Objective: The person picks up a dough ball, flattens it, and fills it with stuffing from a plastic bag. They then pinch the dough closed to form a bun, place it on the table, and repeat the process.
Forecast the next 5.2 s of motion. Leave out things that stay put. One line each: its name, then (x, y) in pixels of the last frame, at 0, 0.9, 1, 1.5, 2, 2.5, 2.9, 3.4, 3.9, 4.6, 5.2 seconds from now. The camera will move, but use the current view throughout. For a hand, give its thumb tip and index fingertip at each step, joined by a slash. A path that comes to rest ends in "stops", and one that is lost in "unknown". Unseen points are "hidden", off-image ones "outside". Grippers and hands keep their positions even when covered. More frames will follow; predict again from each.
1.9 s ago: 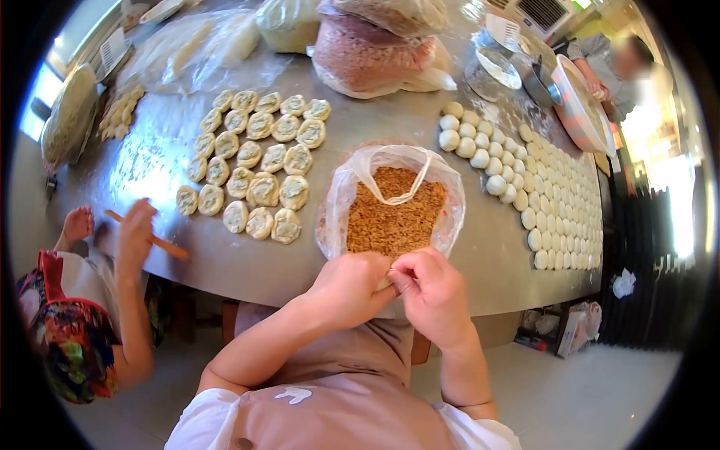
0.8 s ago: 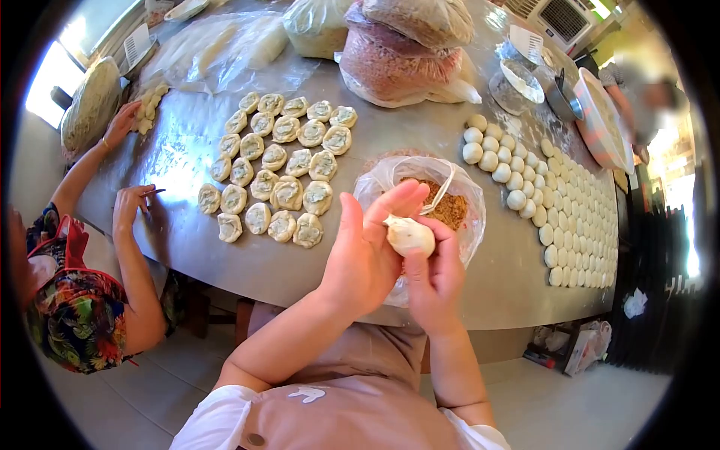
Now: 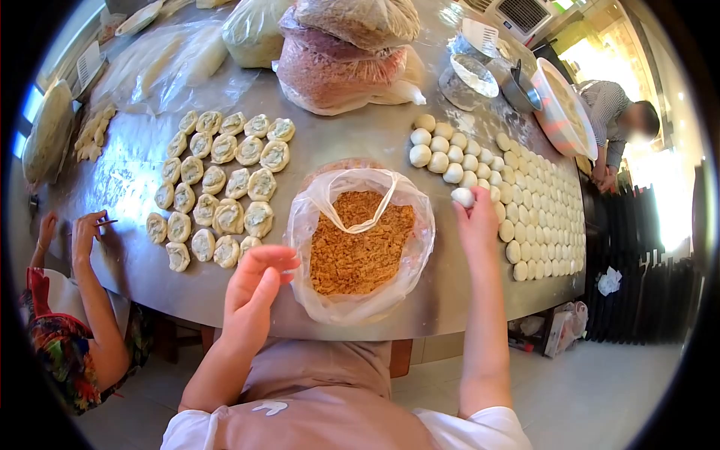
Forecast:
white stuffed dough bun: (178, 256) (178, 256) (178, 256) (182, 252) (228, 291) (344, 270) (347, 268) (338, 254) (346, 274) (356, 274) (365, 289)
left hand: (272, 270)/(286, 252) (185, 283)/(179, 265) (171, 273)/(152, 262) (192, 260)/(178, 260) (229, 289)/(248, 254) (345, 247)/(362, 239) (344, 241)/(358, 234) (346, 248)/(351, 234) (360, 268)/(369, 253) (364, 264)/(381, 248) (363, 280)/(380, 257)
right hand: (458, 205)/(472, 189) (462, 208)/(477, 198) (451, 231)/(462, 221) (316, 260)/(324, 221) (347, 279)/(347, 263) (360, 263)/(358, 243) (357, 263)/(351, 238) (374, 252)/(373, 232) (333, 297)/(349, 255) (357, 279)/(355, 249) (422, 267)/(372, 218)

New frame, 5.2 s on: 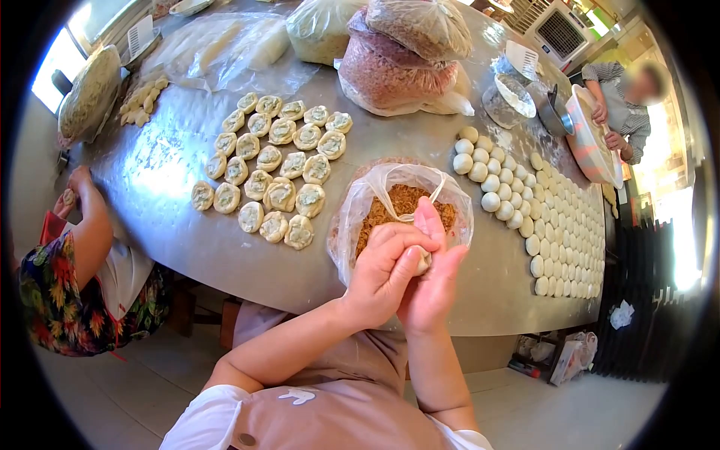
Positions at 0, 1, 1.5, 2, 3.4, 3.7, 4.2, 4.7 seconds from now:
white stuffed dough bun: (420, 261) (413, 267) (410, 270) (409, 311) (396, 242) (503, 197) (478, 187) (479, 190)
left hand: (416, 256)/(431, 238) (419, 320)/(435, 241) (408, 277)/(410, 257) (424, 318)/(411, 313) (348, 211)/(399, 198) (326, 223)/(345, 210) (327, 245)/(340, 237) (228, 236)/(207, 227)
right hand: (471, 245)/(427, 204) (417, 240)/(428, 197) (395, 266)/(407, 235) (492, 257)/(492, 257) (400, 251)/(413, 223) (497, 200)/(511, 193) (472, 195)/(485, 180) (400, 250)/(410, 238)

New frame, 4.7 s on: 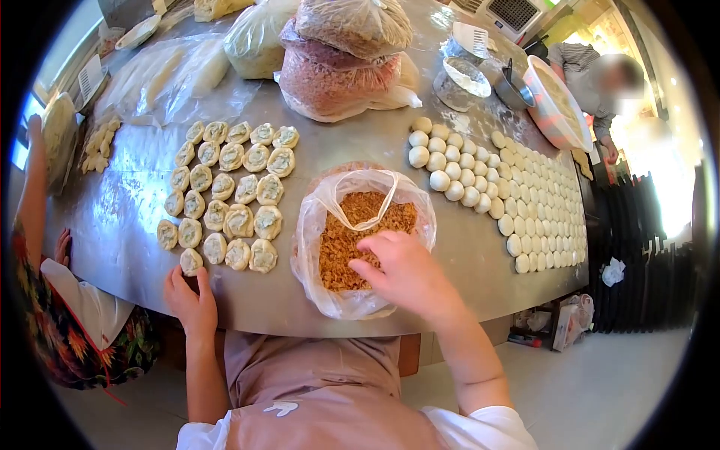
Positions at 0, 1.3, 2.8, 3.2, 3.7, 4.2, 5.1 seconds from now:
white stuffed dough bun: (191, 262) (356, 261) (357, 263) (362, 271) (360, 270) (371, 271) (385, 272)
left hand: (197, 271)/(177, 265) (342, 235)/(367, 231) (351, 246)/(374, 242) (371, 264)/(379, 249) (371, 270)/(381, 250) (365, 275)/(375, 244) (378, 275)/(393, 246)
right hand: (360, 262)/(369, 247) (358, 258)/(356, 233) (344, 297)/(369, 232) (351, 296)/(363, 247) (358, 277)/(362, 254) (412, 251)/(387, 219) (432, 243)/(418, 185)

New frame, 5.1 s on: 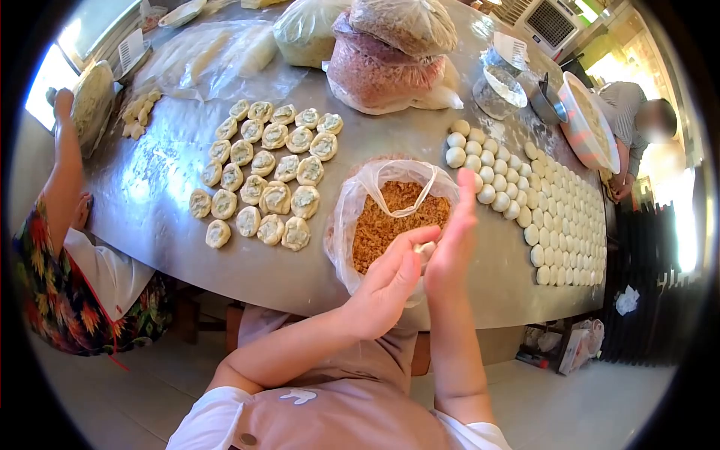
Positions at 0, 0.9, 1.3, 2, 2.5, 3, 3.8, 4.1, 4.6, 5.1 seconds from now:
white stuffed dough bun: (424, 251) (366, 263) (382, 268) (477, 170) (457, 170) (455, 172) stops
filled dough round: (218, 234) (218, 234) (218, 234) (218, 234) (218, 234) (218, 234) (310, 261) (376, 252) (386, 245) (382, 240)
left hand: (417, 253)/(430, 231) (358, 226)/(395, 248) (370, 250)/(409, 241) (340, 230)/(358, 224) (326, 229)/(342, 226) (209, 238)/(189, 227) (306, 250)/(324, 238) (383, 242)/(392, 238) (374, 221)/(397, 218) (381, 224)/(393, 221)
right hand: (473, 223)/(460, 175) (385, 272)/(377, 240) (392, 273)/(384, 243) (474, 180)/(486, 165) (453, 173)/(463, 169) (483, 175)/(488, 172) (376, 258)/(385, 244) (401, 239)/(405, 232) (393, 245)/(390, 219) (395, 241)/(392, 228)

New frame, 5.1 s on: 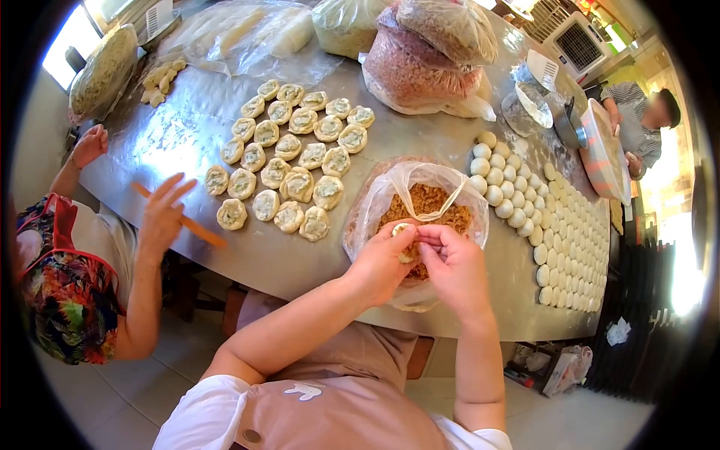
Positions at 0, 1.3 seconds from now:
filled dough round: (405, 242) (420, 248)
left hand: (406, 226)/(417, 224) (416, 231)/(437, 222)
right hand: (419, 245)/(418, 231) (441, 253)/(434, 213)

